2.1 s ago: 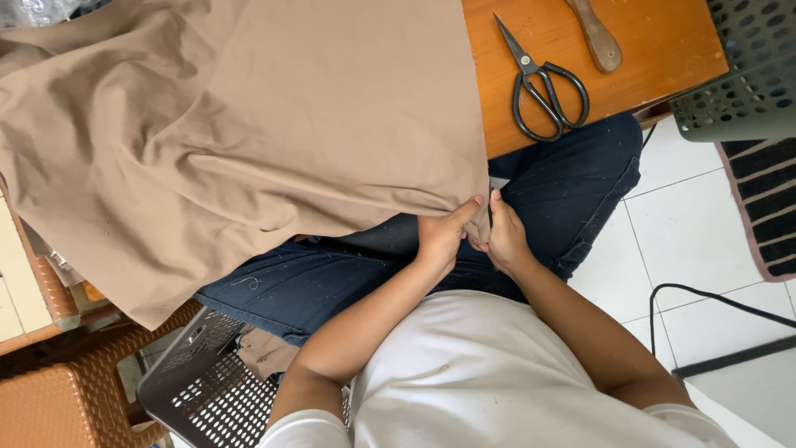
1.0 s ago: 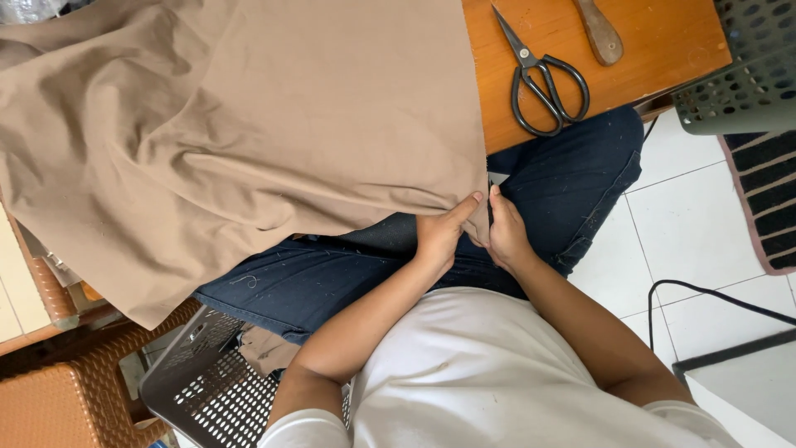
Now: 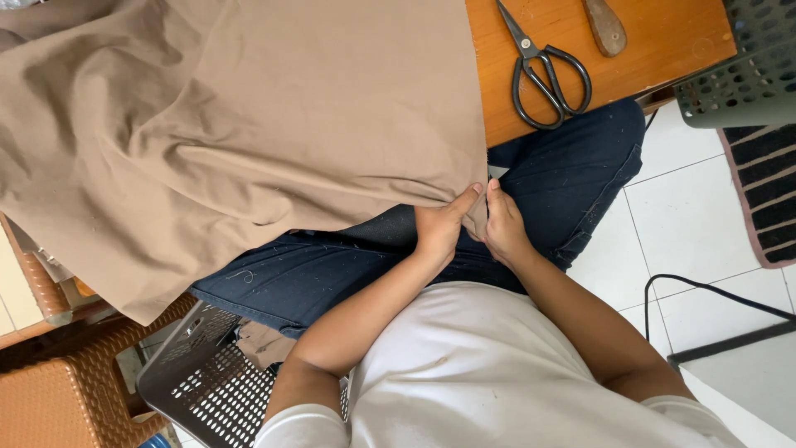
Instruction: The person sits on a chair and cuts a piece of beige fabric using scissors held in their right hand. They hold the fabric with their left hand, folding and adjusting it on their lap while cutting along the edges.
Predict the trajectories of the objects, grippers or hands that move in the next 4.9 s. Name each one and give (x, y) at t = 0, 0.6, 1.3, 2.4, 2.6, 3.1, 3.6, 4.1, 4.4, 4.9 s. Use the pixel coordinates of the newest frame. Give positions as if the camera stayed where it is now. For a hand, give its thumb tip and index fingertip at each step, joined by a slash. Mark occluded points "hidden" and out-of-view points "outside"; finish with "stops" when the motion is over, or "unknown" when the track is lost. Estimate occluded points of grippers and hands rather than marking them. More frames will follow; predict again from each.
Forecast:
beige fabric: (254, 117) (253, 117) (255, 117) (252, 116) (252, 117) (251, 118) (249, 119) (249, 120) (248, 121) (235, 120)
right hand: (494, 181)/(475, 211) (495, 179)/(473, 210) (494, 172)/(473, 208) (499, 170)/(471, 180) (499, 169)/(471, 179) (497, 168)/(464, 178) (501, 168)/(472, 177) (497, 167)/(464, 175) (496, 166)/(470, 175) (493, 165)/(471, 177)

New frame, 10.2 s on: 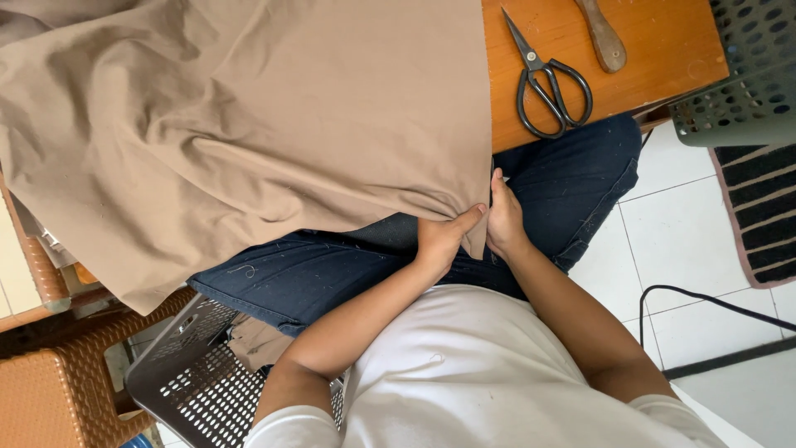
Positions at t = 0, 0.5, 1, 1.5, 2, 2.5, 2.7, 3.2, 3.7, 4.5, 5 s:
left hand: (490, 204)/(462, 185) (490, 205)/(463, 185) (489, 208)/(461, 190) (488, 209)/(460, 190) (487, 211)/(459, 192) (486, 214)/(460, 193) (486, 215)/(460, 194) (486, 216)/(461, 196) stops

